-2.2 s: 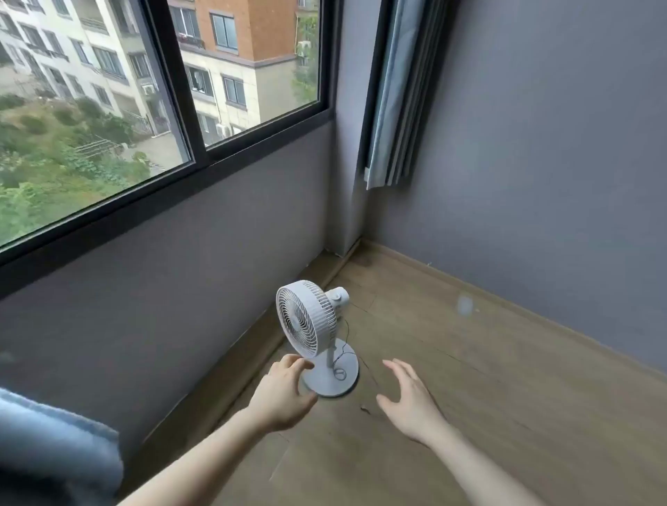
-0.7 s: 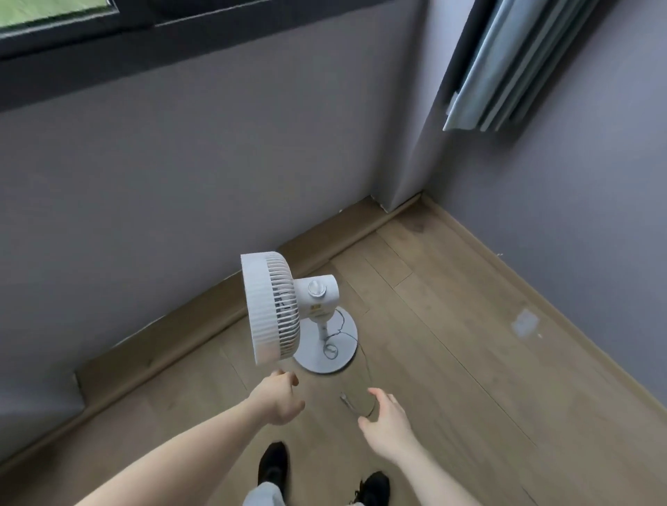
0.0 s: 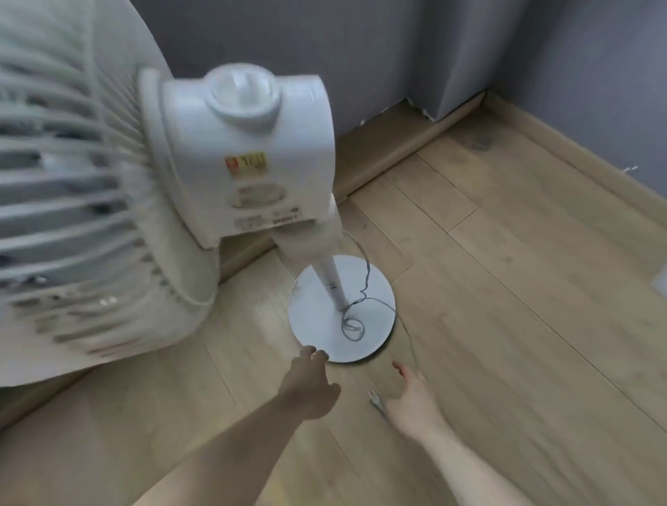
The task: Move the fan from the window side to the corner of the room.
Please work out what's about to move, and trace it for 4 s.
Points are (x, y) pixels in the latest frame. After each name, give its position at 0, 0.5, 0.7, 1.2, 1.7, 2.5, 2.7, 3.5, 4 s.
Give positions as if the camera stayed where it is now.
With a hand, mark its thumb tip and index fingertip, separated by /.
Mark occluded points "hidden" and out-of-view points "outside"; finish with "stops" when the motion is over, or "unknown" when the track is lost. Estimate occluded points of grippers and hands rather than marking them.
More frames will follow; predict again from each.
white pedestal fan: (311, 242) (311, 242) (320, 244) (318, 244) (304, 235) (337, 205) (360, 185) hidden hidden
white power cord: (356, 318) (356, 318) (356, 318) (356, 318) (354, 313) (363, 284) (379, 270) hidden hidden
left hand: (334, 384)/(325, 354) (311, 313)/(294, 301) (309, 303)/(288, 295) (310, 294)/(284, 298) (309, 295)/(290, 309) (316, 287)/(300, 299) (323, 280)/(305, 293) unknown
right hand: (384, 397)/(394, 363) (370, 338)/(388, 320) (371, 331)/(391, 315) (379, 314)/(391, 315) (386, 303)/(392, 311) (391, 294)/(398, 310) (408, 290)/(414, 308) unknown

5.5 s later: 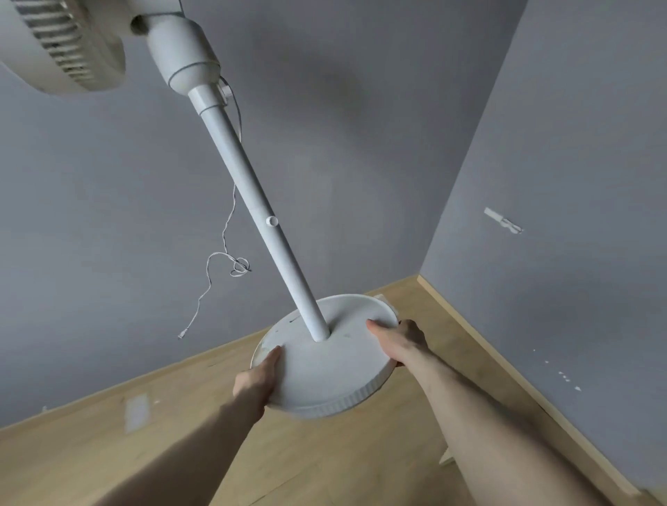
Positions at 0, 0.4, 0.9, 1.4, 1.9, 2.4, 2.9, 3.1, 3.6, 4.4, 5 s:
white pedestal fan: (246, 179) (324, 167) (361, 157) (372, 156) (379, 167) (374, 188) (373, 229) (373, 249) (373, 278) (378, 281) (389, 281)
white power cord: (236, 263) (368, 225) (444, 191) (425, 170) (435, 170) (437, 181) (424, 216) (415, 238) (409, 284) (417, 296) (426, 294)
left hand: (281, 345)/(262, 371) (355, 297)/(336, 324) (392, 260)/(376, 284) (398, 242)/(386, 265) (417, 239)/(409, 260) (419, 245)/(416, 264) (413, 273)/(416, 286) (410, 289)/(412, 302) (405, 316)/(406, 326) (405, 323)/(403, 336) (406, 323)/(403, 337)
right hand: (370, 317)/(389, 333) (428, 272)/(440, 287) (449, 237)/(459, 249) (449, 222)/(456, 233) (455, 216)/(458, 226) (446, 220)/(448, 227) (438, 253)/(440, 257) (434, 271)/(436, 274) (427, 298)/(430, 301) (426, 305)/(430, 306) (404, 292)/(403, 289)

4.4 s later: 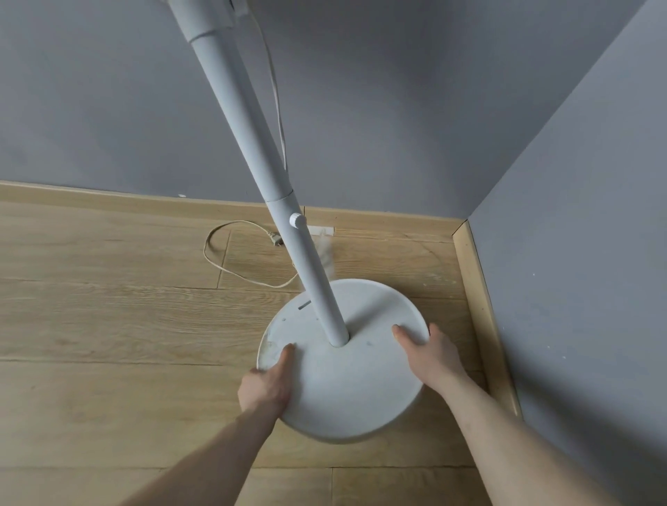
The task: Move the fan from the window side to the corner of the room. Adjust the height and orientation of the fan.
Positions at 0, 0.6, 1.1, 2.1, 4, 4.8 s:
white pedestal fan: (268, 172) (275, 177) (306, 174) (294, 170) (532, 260) (549, 269)
white power cord: (273, 285) (545, 494) stops
left hand: (289, 344)/(273, 373) (290, 346)/(271, 377) (256, 291)/(242, 299) (309, 75)/(284, 54) (622, 227)/(560, 178) (607, 249)/(574, 180)
right hand: (395, 324)/(419, 330) (267, 240)/(289, 225) (294, 245)/(308, 240) (358, 411)/(408, 390) outside (611, 378)/(649, 303)

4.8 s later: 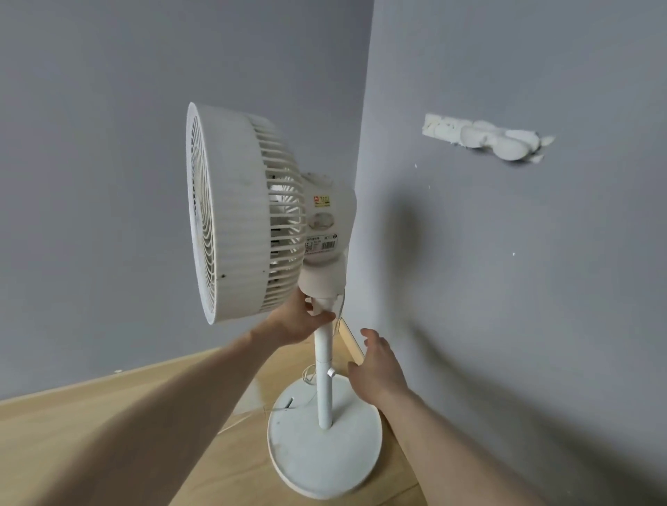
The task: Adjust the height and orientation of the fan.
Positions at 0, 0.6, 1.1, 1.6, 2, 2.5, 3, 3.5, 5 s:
white pedestal fan: (323, 329) (311, 323) (283, 336) (278, 329) (270, 331) (279, 317) (294, 310) (285, 309) (291, 318)
white power cord: (310, 373) (310, 373) (310, 373) (310, 373) (310, 373) (310, 373) (310, 373) (310, 373) (405, 383)
left hand: (332, 315)/(321, 295) (246, 333)/(180, 270) (285, 284)/(185, 210) (238, 276)/(187, 229) (273, 283)/(166, 201) (281, 271)/(194, 180) (290, 270)/(214, 176) (257, 268)/(169, 187) (335, 358)/(342, 323)
right hand: (354, 360)/(362, 329) (311, 280)/(354, 228) (310, 278)/(333, 245) (304, 279)/(327, 245) (291, 291)/(337, 254) (303, 288)/(329, 262) (314, 283)/(340, 263) (315, 312)/(332, 284) (403, 304)/(394, 276)

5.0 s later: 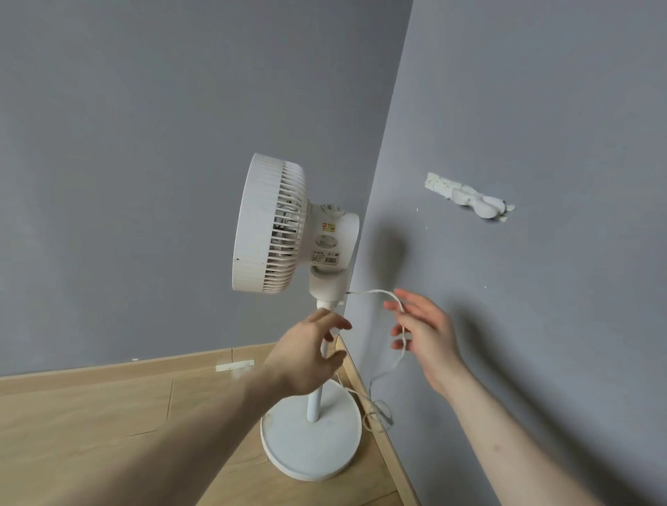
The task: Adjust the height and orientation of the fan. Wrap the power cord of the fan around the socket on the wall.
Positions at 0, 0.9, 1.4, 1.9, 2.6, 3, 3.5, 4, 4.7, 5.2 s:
white power cord: (396, 363) (399, 360) (375, 343) (354, 328) (361, 369) (362, 359) (369, 360) (362, 360) (447, 337) (519, 264)
left hand: (344, 351)/(351, 325) (362, 314)/(364, 326) (355, 311)/(354, 321) (309, 281)/(314, 292) (317, 271)/(320, 281) (347, 291)/(349, 301) (320, 271)/(324, 281) (358, 287)/(358, 295) (371, 334)/(377, 325) (412, 285)/(416, 259)
right hand: (398, 316)/(394, 294) (409, 334)/(388, 341) (365, 368)/(365, 364) (414, 384)/(410, 379) (447, 455)/(435, 447) (335, 402)/(328, 368) (380, 414)/(384, 419) (401, 390)/(383, 376) (425, 289)/(407, 287) (462, 234)/(452, 226)

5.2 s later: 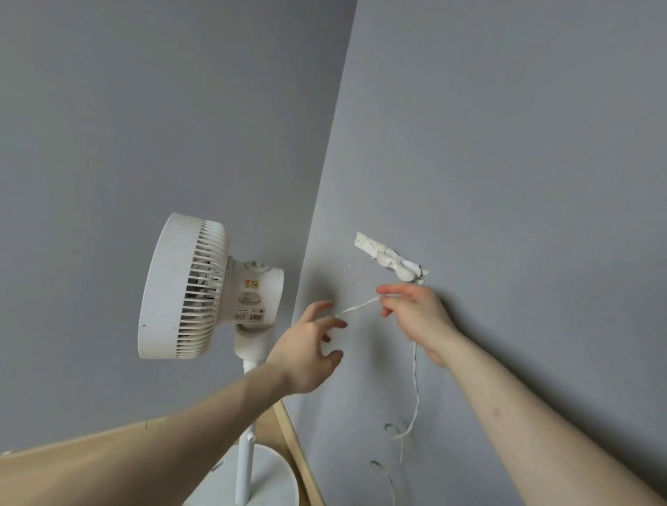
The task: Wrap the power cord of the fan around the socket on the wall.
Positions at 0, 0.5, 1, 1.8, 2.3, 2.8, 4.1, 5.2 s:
white power cord: (415, 360) (458, 302) (437, 300) (425, 283) (413, 289) (396, 289) (368, 269) (391, 255)
left hand: (340, 350)/(344, 322) (358, 284)/(364, 270) (362, 273)/(372, 257) (349, 300)/(363, 281) (339, 314)/(342, 287) (330, 301)/(342, 305) (342, 269)/(335, 270) (419, 182)/(405, 173)
right hand: (384, 300)/(375, 291) (418, 257)/(411, 244) (432, 238)/(422, 238) (439, 291)/(424, 279) (418, 322)/(413, 322) (380, 314)/(371, 310) (413, 267)/(402, 249) (413, 286)/(395, 261)

